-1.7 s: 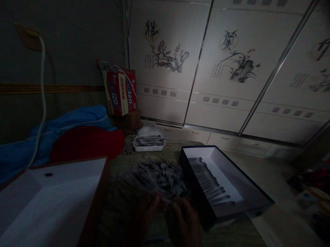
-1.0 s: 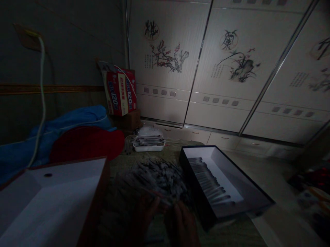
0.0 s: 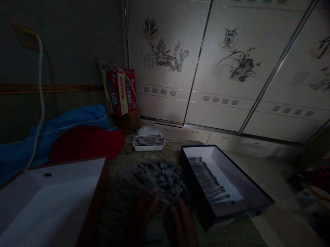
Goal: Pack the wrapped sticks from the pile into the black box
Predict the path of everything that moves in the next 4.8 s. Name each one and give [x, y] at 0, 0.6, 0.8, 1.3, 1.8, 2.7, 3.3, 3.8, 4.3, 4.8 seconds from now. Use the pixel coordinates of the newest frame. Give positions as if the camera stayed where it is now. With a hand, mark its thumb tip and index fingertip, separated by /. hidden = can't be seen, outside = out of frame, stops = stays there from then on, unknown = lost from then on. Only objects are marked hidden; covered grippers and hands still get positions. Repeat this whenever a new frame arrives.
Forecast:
wrapped gray stick: [161, 199] [162, 200] [162, 201] [164, 199] [176, 204] [171, 199] [161, 207] [160, 203] [160, 208] [190, 178]
left hand: [162, 195]/[160, 198] [162, 195]/[161, 199] [161, 196]/[161, 199] [163, 199]/[163, 201] [154, 194]/[157, 191] [153, 184]/[153, 180] [152, 186]/[150, 184] [154, 189]/[155, 189] [156, 188]/[159, 194] [149, 187]/[152, 182]
right hand: [172, 215]/[171, 206] [169, 219]/[171, 212] [169, 219]/[170, 211] [172, 213]/[170, 204] [179, 206]/[177, 198] [173, 216]/[170, 207] [167, 217]/[162, 216] [166, 218]/[161, 223] [167, 214]/[163, 233] [199, 198]/[190, 197]

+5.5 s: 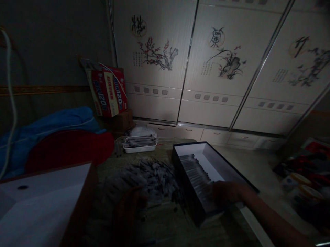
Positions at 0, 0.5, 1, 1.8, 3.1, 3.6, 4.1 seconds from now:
wrapped gray stick: [206, 187] hidden hidden [151, 195] [151, 199] stops
left hand: [138, 191]/[140, 188] [134, 193]/[136, 189] [127, 194]/[130, 189] [142, 194]/[142, 198] [132, 189]/[132, 194] [136, 189]/[138, 195] unknown
right hand: [216, 191]/[218, 193] [200, 179]/[196, 182] [159, 207]/[153, 200] [165, 199]/[163, 200] [165, 204]/[163, 207] [161, 209]/[159, 211] [164, 205]/[163, 209]

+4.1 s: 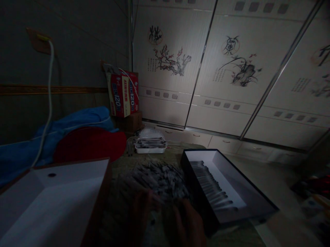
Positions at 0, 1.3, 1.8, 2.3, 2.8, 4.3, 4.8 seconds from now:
right hand: [175, 208]/[174, 212] [182, 213]/[173, 212] [177, 208]/[175, 211] [174, 212]/[174, 209] [178, 207]/[175, 203] [175, 213]/[172, 212] [172, 219]/[173, 211]

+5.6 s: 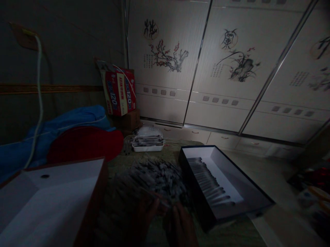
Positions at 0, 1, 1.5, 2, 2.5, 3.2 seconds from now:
wrapped gray stick: [161, 202] [162, 203] [177, 199] [182, 200] [182, 200] [163, 208]
left hand: [160, 198]/[159, 200] [160, 199]/[160, 202] [158, 198]/[159, 195] [159, 193]/[165, 191] [159, 194]/[165, 192] [149, 189]/[149, 187]
right hand: [170, 218]/[169, 212] [169, 218]/[170, 210] [182, 204]/[180, 199] [183, 200]/[181, 198] [183, 201]/[181, 198] [170, 216]/[169, 208]

